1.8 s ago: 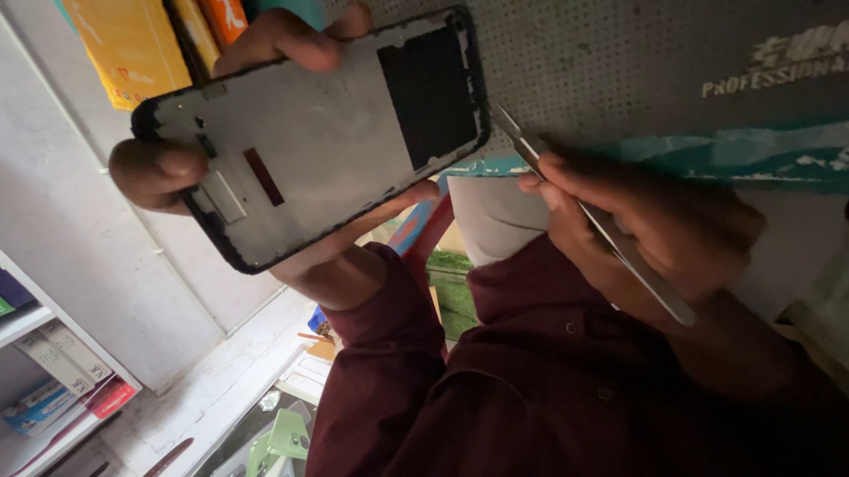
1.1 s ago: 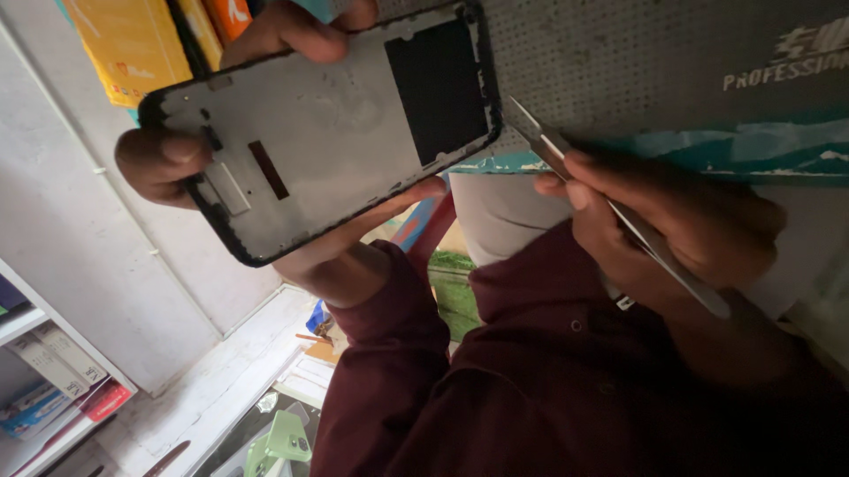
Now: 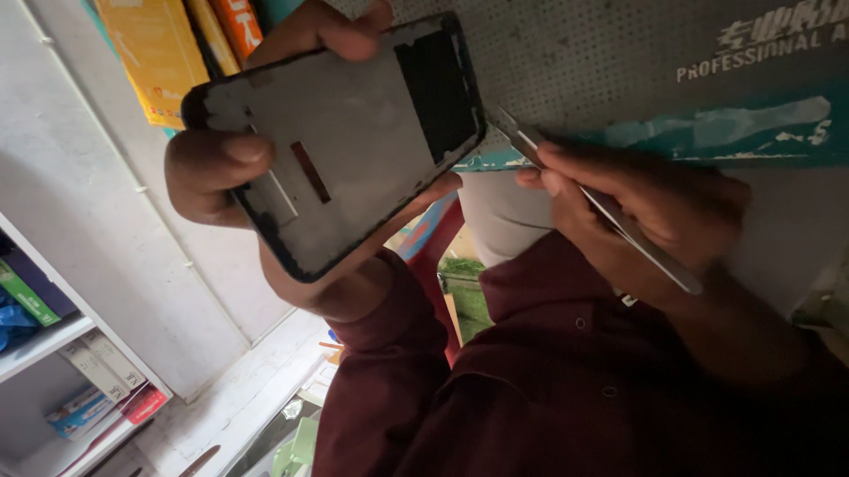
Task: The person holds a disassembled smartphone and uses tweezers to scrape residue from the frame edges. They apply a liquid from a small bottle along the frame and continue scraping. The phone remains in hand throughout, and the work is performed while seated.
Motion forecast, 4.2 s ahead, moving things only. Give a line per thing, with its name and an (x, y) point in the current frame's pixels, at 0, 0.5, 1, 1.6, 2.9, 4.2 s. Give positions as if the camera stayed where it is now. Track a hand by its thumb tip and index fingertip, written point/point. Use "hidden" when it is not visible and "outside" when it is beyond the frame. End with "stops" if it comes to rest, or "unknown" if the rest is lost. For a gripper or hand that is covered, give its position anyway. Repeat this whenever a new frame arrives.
disassembled smartphone frame: (338, 143) (333, 144) (337, 119) (337, 121) (99, 206) (250, 253)
metal tweezers: (594, 201) (596, 201) (610, 197) (614, 192) (582, 64) (285, 433)
left hand: (441, 212)/(327, 91) (408, 214)/(338, 78) (447, 175)/(339, 72) (444, 183)/(333, 63) (136, 257)/(134, 94) (190, 194)/(230, 262)
right hand: (548, 193)/(556, 158) (543, 190)/(547, 146) (555, 166)/(559, 138) (552, 160)/(560, 131) outside (492, 347)/(439, 351)

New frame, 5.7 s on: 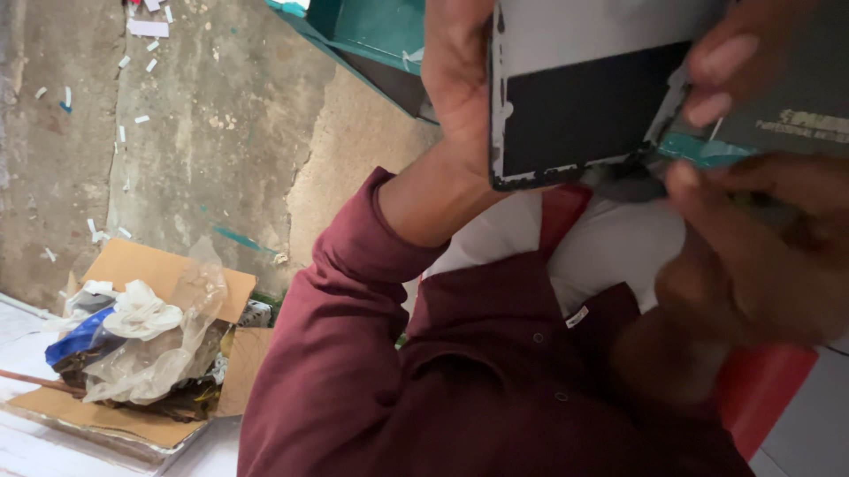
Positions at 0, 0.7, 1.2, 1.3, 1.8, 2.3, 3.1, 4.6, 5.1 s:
disassembled smartphone frame: (604, 40) (615, 29) (636, 72) (646, 74) (654, 87) (661, 82) (659, 67) (787, 39) (762, 64)
green and black brush: (716, 191) (779, 201) (724, 232) (726, 232) (708, 226) (706, 220) (703, 214) (690, 221) (684, 230)
left hand: (486, 25)/(552, 11) outside/(621, 3) outside outside/(769, 10) (563, 11)/(720, 17) (554, 16)/(678, 21) (566, 56)/(611, 76) (639, 150)/outside (639, 121)/outside
right hand: (698, 186)/(693, 182) (788, 185)/(797, 164) (677, 215)/(660, 226) (681, 217)/(662, 226) (671, 214)/(651, 227) (669, 212)/(654, 215) (659, 211)/(643, 215) (662, 215)/(643, 205) (654, 222)/(645, 209)

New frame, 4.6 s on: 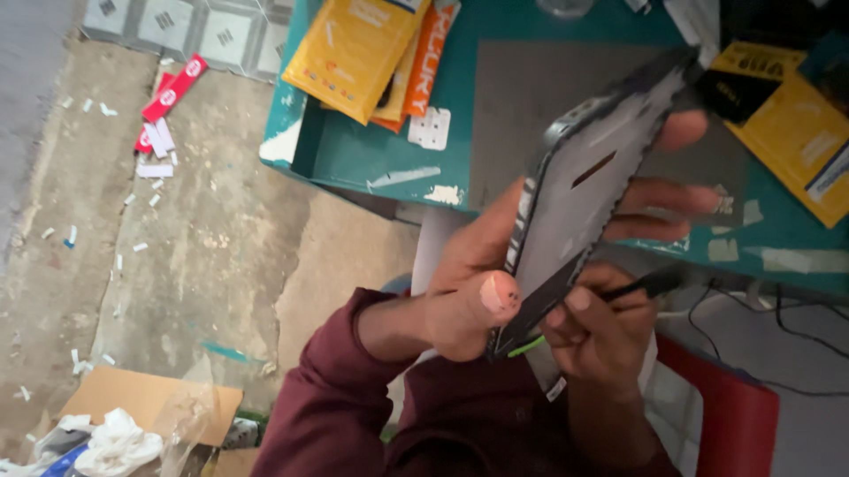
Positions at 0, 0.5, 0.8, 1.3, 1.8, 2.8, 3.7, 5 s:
disassembled smartphone frame: (577, 212) (567, 226) (562, 227) (568, 226) (567, 212) (594, 193) (578, 207) (572, 235)
green and black brush: (604, 299) (605, 308) (607, 310) (606, 314) (609, 318) (622, 328) (614, 322) (614, 328)
left hand: (504, 282)/(628, 140) (490, 274)/(639, 145) (489, 274)/(651, 137) (489, 275)/(658, 129) (474, 188)/(670, 155) (486, 216)/(525, 194) (473, 211)/(623, 152) (549, 373)/(513, 156)
right hand: (582, 296)/(567, 290) (580, 302)/(571, 292) (582, 307)/(572, 307) (584, 310)/(573, 300) (591, 319)/(583, 311) (602, 328)/(594, 330) (592, 323)/(588, 323) (584, 322)/(572, 331)

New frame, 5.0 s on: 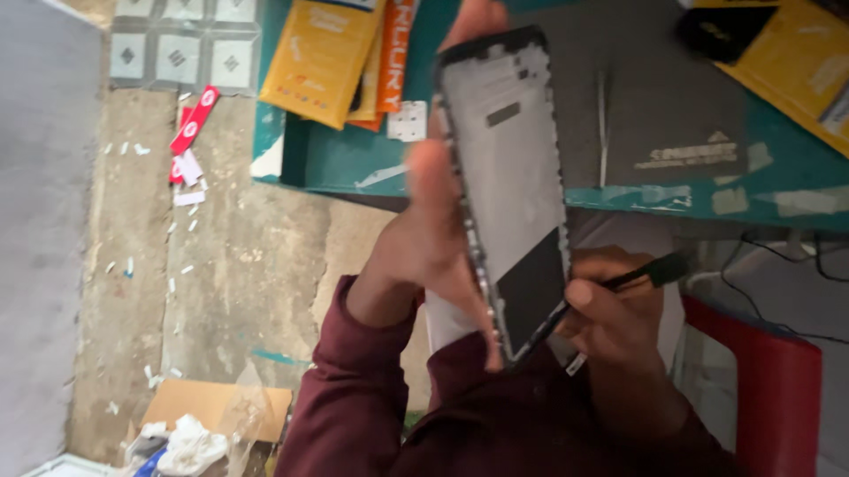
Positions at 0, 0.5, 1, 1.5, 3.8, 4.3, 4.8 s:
disassembled smartphone frame: (511, 199) (497, 178) (518, 149) (499, 140) (505, 148) stops
green and black brush: (608, 288) (608, 279) (685, 182) (764, 83) stops
small dark bottle with needle tip: hidden hidden hidden hidden hidden outside (610, 16)
left hand: (531, 341)/(395, 133) (543, 311)/(451, 114) (571, 247)/(486, 89) (558, 236)/(465, 80) (536, 230)/(485, 91) (525, 236)/(469, 97) (539, 248)/(482, 107)
right hand: (582, 284)/(571, 295) (572, 271)/(555, 274) (761, 31)/outside (606, 53)/outside outside (681, 2)/outside (637, 31)/outside

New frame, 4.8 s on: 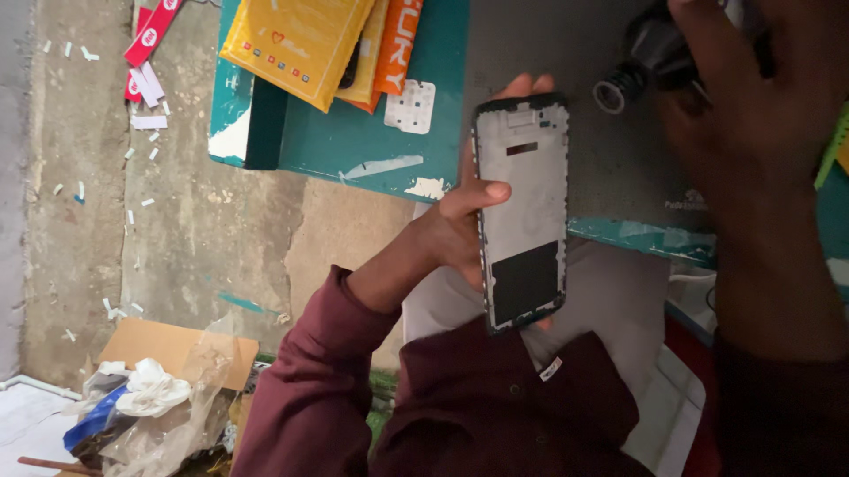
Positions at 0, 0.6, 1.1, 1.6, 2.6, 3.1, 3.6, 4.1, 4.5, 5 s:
disassembled smartphone frame: (521, 212) (525, 211) (525, 215) (525, 214) (531, 212) (526, 206) (526, 204) (520, 198) (514, 192) (508, 192)
small dark bottle with needle tip: (677, 46) (666, 47) (665, 51) (669, 50) (678, 49) (666, 56) (665, 61) (659, 71) (652, 73) (643, 79)
left hand: (536, 324)/(501, 188) (539, 325)/(510, 193) (538, 327)/(509, 196) (541, 323)/(512, 197) (547, 319)/(517, 193) (549, 316)/(512, 184) (551, 313)/(510, 183) (553, 306)/(501, 177) (557, 303)/(492, 172) (554, 302)/(480, 172)
right hand: (704, 66)/(689, 13) (696, 70)/(677, 31) (695, 75)/(672, 35) (704, 67)/(674, 30) (727, 69)/(685, 37) (720, 62)/(669, 41) (717, 63)/(665, 43) (708, 73)/(653, 56) (701, 85)/(646, 61) (682, 87)/(631, 67)

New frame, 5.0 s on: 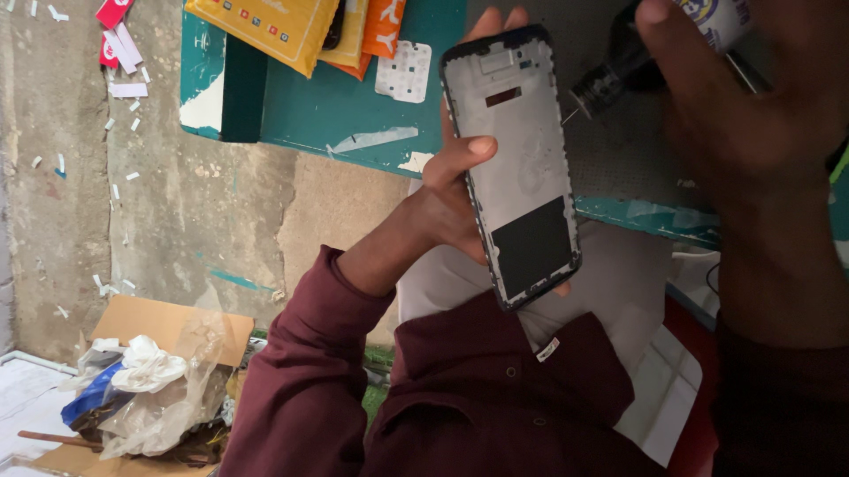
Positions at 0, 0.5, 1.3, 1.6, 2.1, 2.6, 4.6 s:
disassembled smartphone frame: (511, 167) (502, 162) (485, 152) (475, 147) (460, 143) (446, 140) (565, 134)
small dark bottle with needle tip: (663, 37) (657, 49) (650, 67) (648, 71) (642, 77) (639, 80) hidden
left hand: (558, 286)/(481, 143) (561, 278)/(469, 138) (568, 266)/(436, 136) (567, 258)/(421, 135) (569, 238)/(396, 126) (564, 223)/(379, 123) (575, 238)/(596, 79)
right hand: (706, 47)/(652, 22) (698, 62)/(649, 44) (678, 64)/(628, 63) (686, 80)/(626, 72) (663, 82)/(620, 87) (654, 81)/(616, 86) (761, 57)/(795, 30)

